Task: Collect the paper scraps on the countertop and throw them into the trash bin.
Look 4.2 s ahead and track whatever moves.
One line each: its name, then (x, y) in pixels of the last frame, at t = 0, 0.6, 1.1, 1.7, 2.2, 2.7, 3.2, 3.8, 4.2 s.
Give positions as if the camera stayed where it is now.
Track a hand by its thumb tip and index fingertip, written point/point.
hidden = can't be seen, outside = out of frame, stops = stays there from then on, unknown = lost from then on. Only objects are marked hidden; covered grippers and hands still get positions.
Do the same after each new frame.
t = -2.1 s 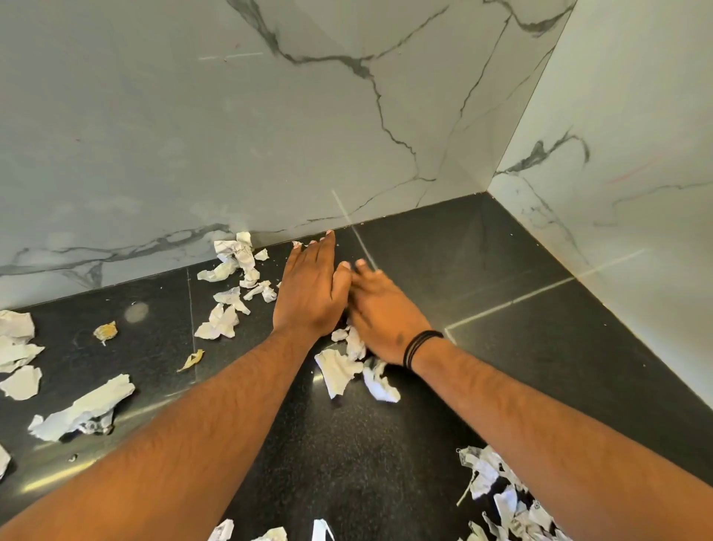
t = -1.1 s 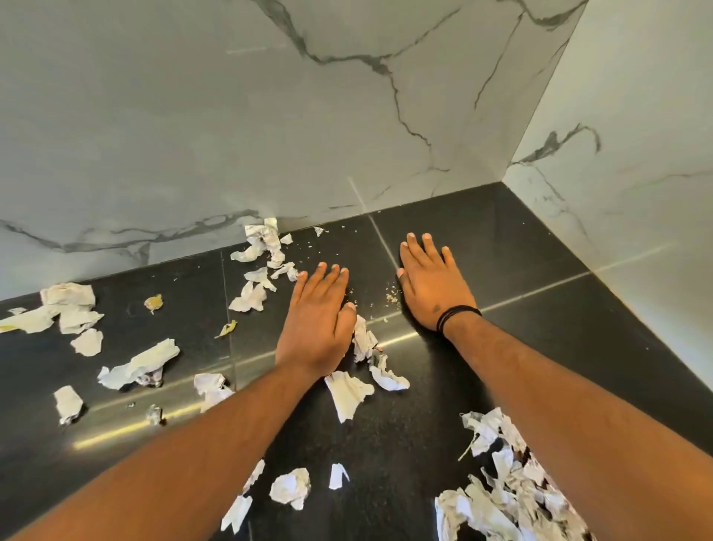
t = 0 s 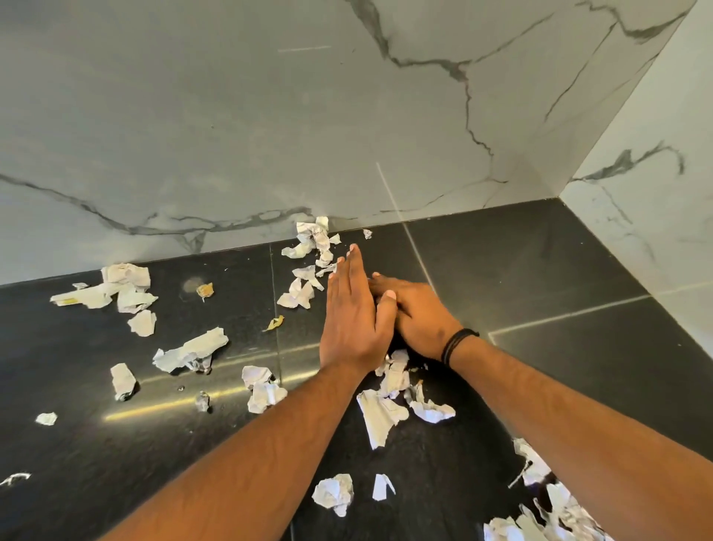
torn white paper scraps: (394, 396) (394, 396) (394, 396) (387, 353) (380, 357) (388, 376) (394, 384) (377, 412) (370, 528)
left hand: (386, 291)/(353, 246) (378, 306)/(349, 247) (386, 307)/(381, 264) (381, 281)/(388, 272) (354, 229)/(360, 224) (396, 311)/(411, 308) (367, 299)/(364, 266) (381, 305)/(398, 307) (403, 411)/(427, 409)
right hand: (379, 300)/(362, 284) (381, 292)/(364, 294) (419, 282)/(406, 265) (409, 278)/(406, 261) (410, 274)/(408, 261) (413, 266)/(406, 272) (379, 262)/(375, 252) (384, 358)/(384, 358) (397, 475)/(386, 407)

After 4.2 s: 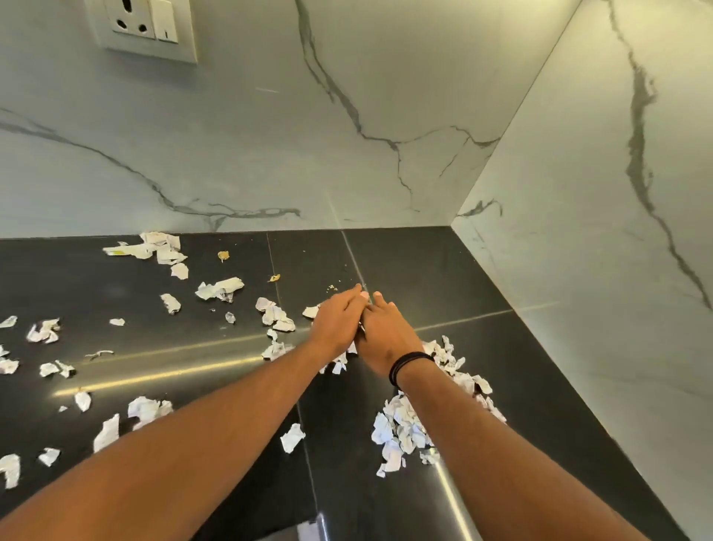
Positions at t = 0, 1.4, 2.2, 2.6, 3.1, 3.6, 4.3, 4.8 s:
torn white paper scraps: (343, 355) (273, 393) (207, 406) (216, 400) (222, 385) (188, 383) (195, 365) (226, 335)
left hand: (362, 296)/(372, 303) (72, 507)/(62, 463) (60, 470)/(37, 424) outside outside outside outside outside
right hand: (358, 327)/(351, 304) (124, 516)/(109, 464) (71, 530)/(53, 464) (89, 506)/(101, 436) outside (28, 422)/(31, 373) (36, 384)/(26, 353) (71, 331)/(78, 305)

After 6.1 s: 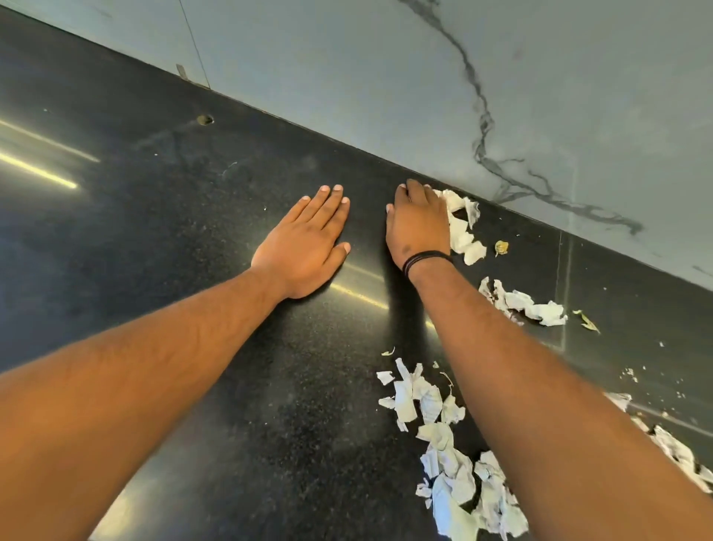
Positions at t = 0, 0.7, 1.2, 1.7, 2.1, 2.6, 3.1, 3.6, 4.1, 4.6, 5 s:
torn white paper scraps: (468, 413) (480, 404) (539, 403) (539, 429) (545, 460) (578, 480) (599, 489) (604, 478) (615, 486) (615, 486) (625, 454)
left hand: (346, 239)/(342, 194) (350, 236)/(346, 192) (349, 237)/(344, 194) (351, 242)/(345, 205) (379, 352)/(383, 304) (411, 393)/(415, 340) (433, 413)/(420, 347) (426, 404)/(424, 351) (395, 378)/(395, 326) (432, 328)/(430, 279) (456, 322)/(448, 272)
right hand: (393, 208)/(404, 192) (480, 244)/(491, 234) (426, 258)/(432, 242) (456, 365)/(448, 363) (408, 419)/(409, 366) (391, 492)/(396, 433) (466, 518)/(472, 468) (483, 505)/(488, 457) (398, 423)/(412, 377) (451, 395)/(475, 359) (492, 316)/(510, 296)

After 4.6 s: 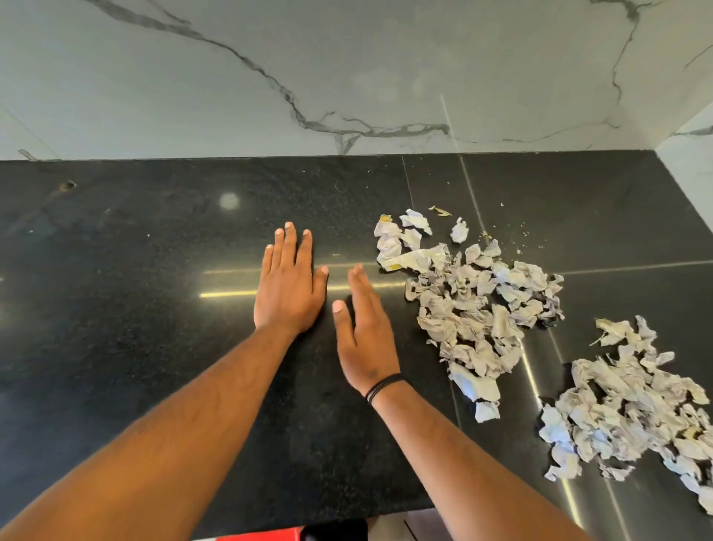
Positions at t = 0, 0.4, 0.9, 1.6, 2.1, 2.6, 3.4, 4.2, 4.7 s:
torn white paper scraps: (474, 301) (471, 283) (480, 262) (488, 245) (488, 245) (507, 289) (550, 325) (573, 361) (570, 367)
left hand: (320, 266)/(303, 230) (336, 253)/(317, 220) (349, 247)/(335, 209) (350, 247)/(335, 208) (349, 248)/(335, 209) (348, 248)/(334, 211) (397, 337)/(390, 292) stops
right hand: (338, 302)/(351, 270) (358, 235)/(371, 217) (354, 199)/(361, 176) (352, 180)/(364, 159) (403, 178)/(430, 169) (415, 265)/(437, 239) (440, 340)/(449, 300) (428, 382)/(431, 341) (460, 382)/(464, 345)

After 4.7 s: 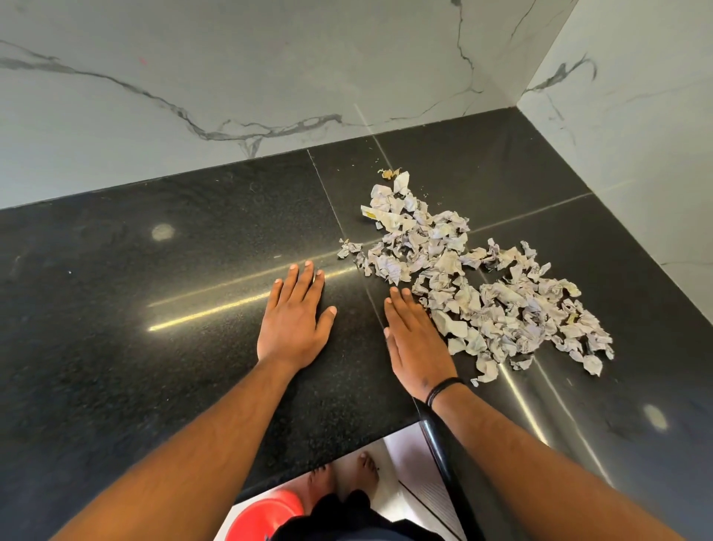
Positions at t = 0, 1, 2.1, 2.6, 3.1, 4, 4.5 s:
torn white paper scraps: (468, 290) (467, 276) (465, 245) (443, 271) (462, 274) (486, 263) (477, 269)
left hand: (330, 306)/(317, 270) (320, 241)/(314, 203) (322, 204)/(316, 176) stops
right hand: (390, 328)/(388, 298) (304, 241)/(316, 219) (374, 174)/(390, 157) (357, 158)/(374, 140) (412, 195)/(422, 197) (349, 180)/(353, 156) (409, 173)/(424, 158)

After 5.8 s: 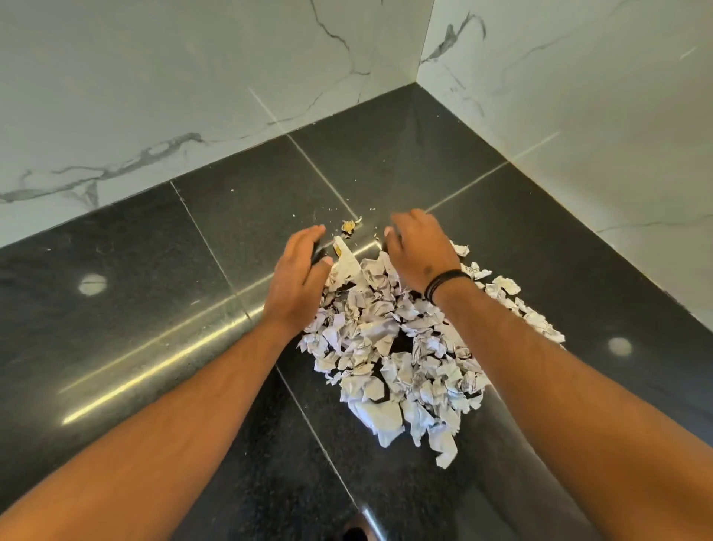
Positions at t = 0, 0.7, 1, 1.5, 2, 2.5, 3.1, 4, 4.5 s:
torn white paper scraps: (401, 340) (397, 341) (390, 338) (387, 339) (397, 335) (406, 343) (409, 353) (428, 378) (428, 373)
left hand: (326, 256)/(324, 229) (329, 242)/(319, 209) (330, 242)/(320, 212) (334, 233)/(308, 197) (343, 231)/(322, 204) (346, 237)/(336, 217) (339, 297)/(344, 271) (346, 386)/(316, 342) (339, 346)/(313, 309)
right hand: (391, 222)/(391, 231) (351, 249)/(349, 256) (382, 202)/(378, 202) (347, 197)/(348, 193) (351, 235)/(348, 242) (410, 250)/(400, 246) (473, 294)/(467, 270) (499, 364)/(505, 346) (508, 351)/(520, 328)

